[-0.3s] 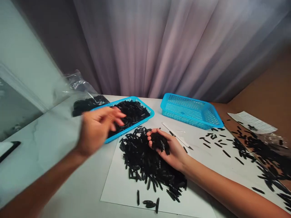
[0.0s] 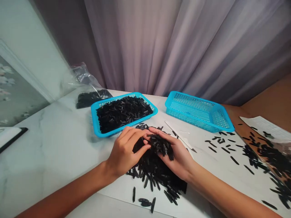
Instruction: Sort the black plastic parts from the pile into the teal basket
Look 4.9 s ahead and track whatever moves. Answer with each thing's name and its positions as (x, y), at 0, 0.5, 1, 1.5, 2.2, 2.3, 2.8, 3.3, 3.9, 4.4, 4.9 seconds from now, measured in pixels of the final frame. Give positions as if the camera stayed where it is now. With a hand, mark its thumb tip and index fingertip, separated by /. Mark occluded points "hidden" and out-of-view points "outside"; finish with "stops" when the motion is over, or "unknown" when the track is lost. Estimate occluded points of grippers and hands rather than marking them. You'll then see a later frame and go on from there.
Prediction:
handful of black plastic parts: (161, 146) (157, 150) (153, 147) (157, 148) (157, 149) (157, 150) (157, 150) (157, 151) stops
left hand: (149, 144)/(152, 135) (142, 144)/(146, 135) (139, 139)/(140, 137) (143, 144)/(145, 144) (142, 145)/(142, 145) (142, 144)/(143, 143) (143, 144)/(143, 142) (143, 144)/(143, 144) (142, 145)/(146, 142) (139, 142)/(140, 143) (138, 144)/(140, 145)
right hand: (157, 132)/(152, 128) (150, 141)/(144, 131) (145, 145)/(145, 140) (148, 142)/(148, 136) (147, 143)/(149, 143) (147, 142)/(149, 142) (149, 141)/(149, 143) (149, 142)/(149, 146) (147, 144)/(142, 139) (146, 146)/(146, 145) (146, 146)/(146, 146)

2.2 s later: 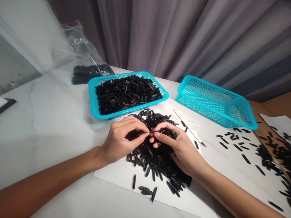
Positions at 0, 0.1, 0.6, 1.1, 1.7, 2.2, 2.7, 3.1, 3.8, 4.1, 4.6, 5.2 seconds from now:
left hand: (147, 133)/(148, 134) (147, 132)/(149, 132) (149, 132)/(150, 130) (149, 132)/(149, 132) (148, 133)/(153, 131) (145, 129)/(146, 131) (143, 132)/(146, 134) (147, 133)/(147, 133) (142, 120)/(141, 115) (149, 136)/(151, 138) (147, 132)/(149, 130) (144, 133)/(149, 132)
right hand: (155, 132)/(157, 131) (155, 131)/(156, 131) (157, 130)/(156, 132) (157, 130)/(156, 135) (154, 133)/(148, 126) (152, 134)/(152, 134) (153, 135)/(152, 134) (156, 130)/(155, 136) (156, 136)/(149, 126) (155, 137)/(148, 127) (154, 132)/(152, 134) (154, 134)/(151, 136)

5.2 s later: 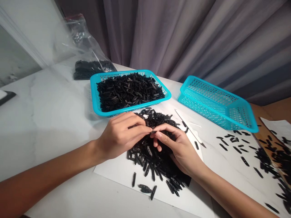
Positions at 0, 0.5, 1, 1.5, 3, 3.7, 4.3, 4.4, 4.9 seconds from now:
left hand: (146, 131)/(150, 130) (147, 130)/(150, 130) (148, 131)/(150, 131) (149, 134)/(149, 133) (186, 138)/(193, 127) (156, 130)/(156, 129) (152, 127)/(158, 127) (152, 127)/(157, 126) (140, 109)/(143, 106)

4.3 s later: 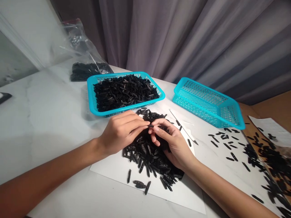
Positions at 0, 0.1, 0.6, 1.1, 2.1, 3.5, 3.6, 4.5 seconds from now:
left hand: (146, 125)/(151, 125) (146, 125)/(150, 124) (135, 108)/(137, 106) (154, 140)/(157, 138) (147, 130)/(151, 129) (145, 120)/(148, 113) (153, 136)/(155, 133) (146, 135)/(151, 135)
right hand: (154, 126)/(152, 126) (153, 125)/(152, 127) (155, 122)/(151, 127) (159, 119)/(147, 120) (152, 127)/(150, 129) (159, 118)/(147, 124) (159, 119)/(146, 123) (151, 127)/(148, 124)

